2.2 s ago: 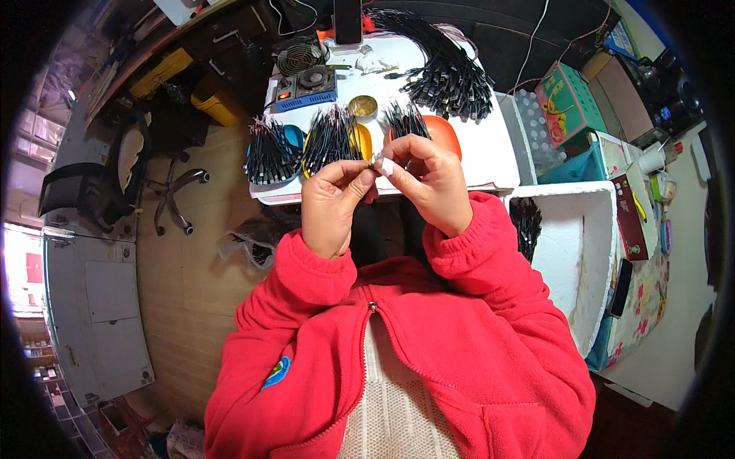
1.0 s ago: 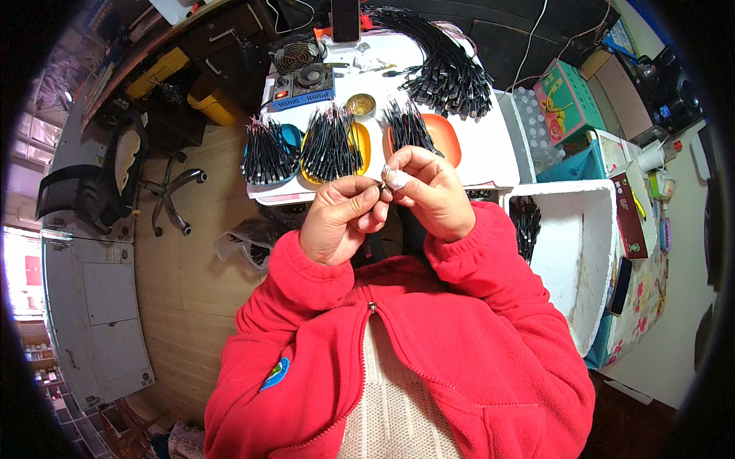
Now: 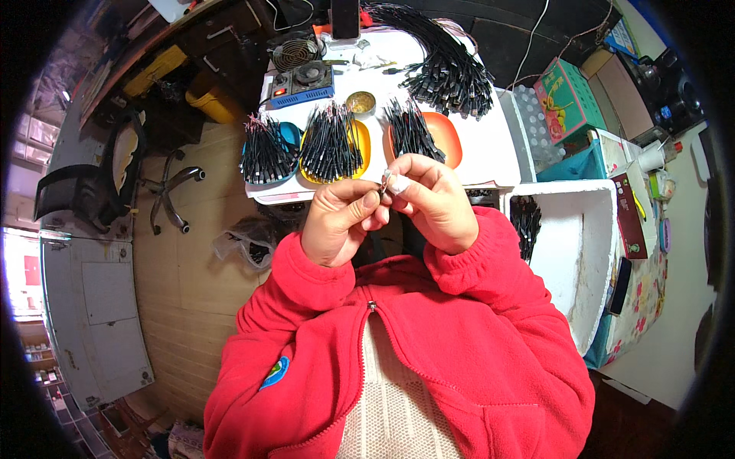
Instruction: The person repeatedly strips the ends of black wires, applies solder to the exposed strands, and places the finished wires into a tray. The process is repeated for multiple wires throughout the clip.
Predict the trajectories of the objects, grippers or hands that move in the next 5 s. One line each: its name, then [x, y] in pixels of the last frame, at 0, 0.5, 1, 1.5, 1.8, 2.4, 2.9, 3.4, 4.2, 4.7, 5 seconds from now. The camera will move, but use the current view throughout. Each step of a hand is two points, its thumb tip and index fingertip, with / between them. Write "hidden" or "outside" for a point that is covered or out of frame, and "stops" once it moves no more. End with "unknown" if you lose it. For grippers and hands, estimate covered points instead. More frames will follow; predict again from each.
bunch of black cables with stripped ends: [382, 190] [390, 183] [380, 173] [373, 160] [398, 158] [404, 168] [405, 176] [387, 187] [371, 178] [404, 162] [359, 141]
long black USB cable: hidden hidden hidden hidden hidden hidden hidden hidden [472, 76] [411, 168] [360, 179]
left hand: [371, 198]/[382, 191] [385, 192]/[391, 183] [379, 177]/[385, 172] [375, 150]/[380, 140] [394, 151]/[400, 140] [399, 172]/[409, 165] [398, 178]/[407, 173] [384, 190]/[393, 194] [372, 175]/[380, 179] [401, 130]/[412, 131] [359, 97]/[373, 97]
right hand: [393, 181]/[388, 180] [407, 167]/[400, 167] [409, 123]/[417, 126] [415, 124]/[418, 123] [404, 159]/[403, 159] [412, 164]/[412, 162] [418, 164]/[411, 164] [397, 176]/[388, 172] [474, 73]/[479, 72] [428, 188]/[440, 183] [383, 241]/[388, 232]

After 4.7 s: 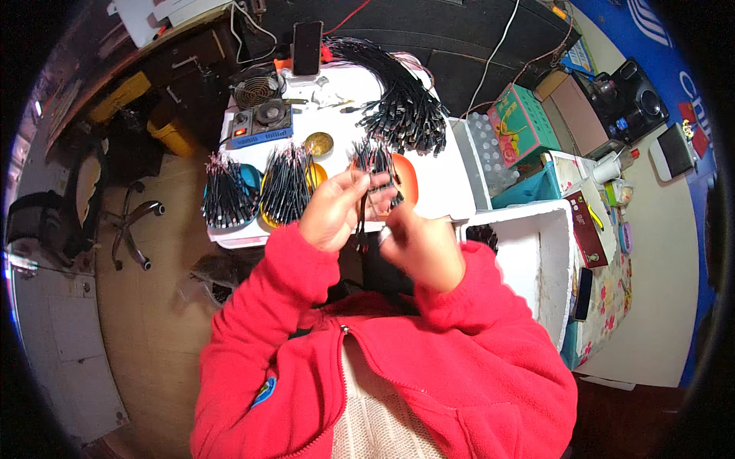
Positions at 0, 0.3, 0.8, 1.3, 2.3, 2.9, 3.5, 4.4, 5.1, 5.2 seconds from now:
bunch of black cables with stripped ends: [363, 207] [321, 192] [345, 213] [373, 207] [386, 225] [386, 234] [377, 240] [372, 238] [368, 261] [370, 261]
long black USB cable: [370, 212] [321, 225] hidden hidden hidden hidden hidden hidden hidden hidden
left hand: [360, 176]/[371, 176] [321, 148]/[334, 147] [344, 212]/[353, 209] [370, 210]/[376, 201] [378, 228]/[388, 225] [378, 239]/[389, 236] [373, 244]/[385, 246] [366, 245]/[375, 249] [360, 263]/[369, 270] [362, 265]/[370, 272]
right hand: [387, 230]/[398, 225] [345, 281]/[350, 272] [386, 187]/[382, 178] [410, 208]/[407, 198] [406, 224]/[401, 217] [400, 226]/[390, 221] [389, 231]/[379, 224] [387, 213]/[381, 222] [389, 264]/[384, 240] [386, 263]/[381, 247]

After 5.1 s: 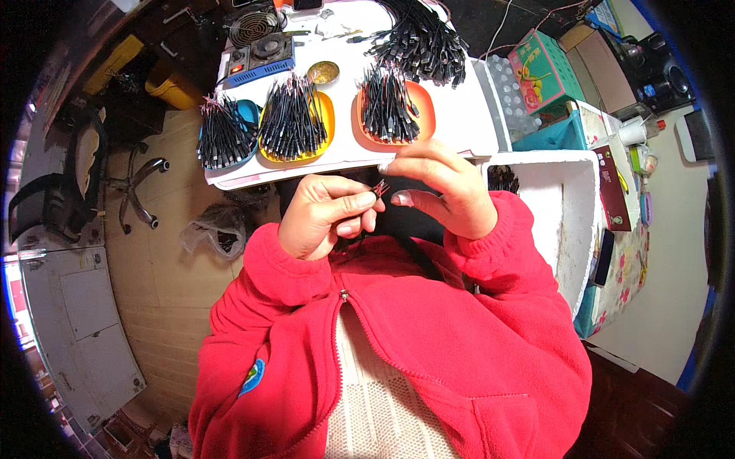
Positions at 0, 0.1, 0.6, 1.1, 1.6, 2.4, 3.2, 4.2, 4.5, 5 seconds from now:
bunch of black cables with stripped ends: [377, 193] [379, 192] [384, 197] [385, 206] [387, 194] [385, 203] [380, 206] [375, 225] [367, 225] [382, 239]
left hand: [367, 195]/[378, 204] [370, 197]/[380, 206] [379, 201]/[382, 198] [379, 213]/[383, 220] [377, 205]/[384, 193] [382, 212]/[386, 207] [373, 211]/[380, 213] [361, 219]/[372, 224] [356, 222]/[366, 226] [372, 241]/[379, 234]
right hand: [402, 197]/[396, 167] [398, 196]/[392, 175] [397, 198]/[398, 196] [402, 211]/[400, 197] [398, 193]/[397, 199] [402, 206]/[400, 196] [397, 209]/[391, 187] [395, 224]/[397, 209] [406, 206]/[408, 197] [396, 235]/[392, 233]

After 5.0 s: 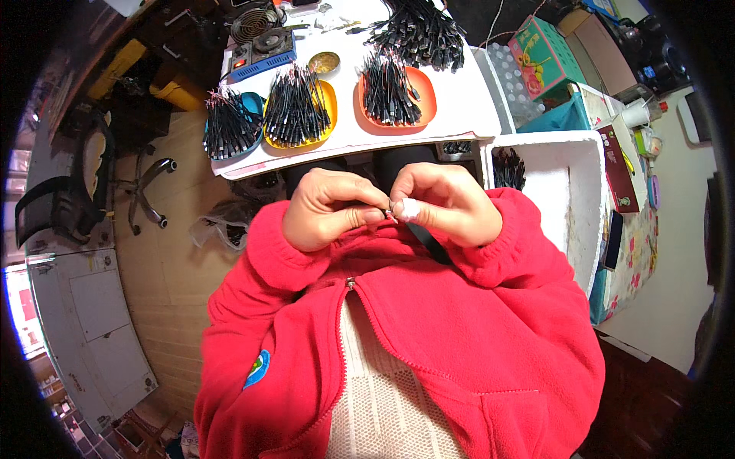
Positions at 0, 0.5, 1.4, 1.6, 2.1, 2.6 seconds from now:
bunch of black cables with stripped ends: [386, 213] [381, 197] [389, 211] [382, 199] [379, 185] [306, 102]
left hand: [376, 216]/[382, 209] [373, 202]/[382, 193] [379, 213]/[390, 205] [374, 204]/[387, 195] [373, 188]/[384, 180] [323, 70]/[322, 65]
right hand: [399, 208]/[396, 207] [398, 201]/[397, 185] [402, 216]/[403, 205] [399, 206]/[402, 186] [387, 186]/[392, 175] [386, 134]/[382, 140]

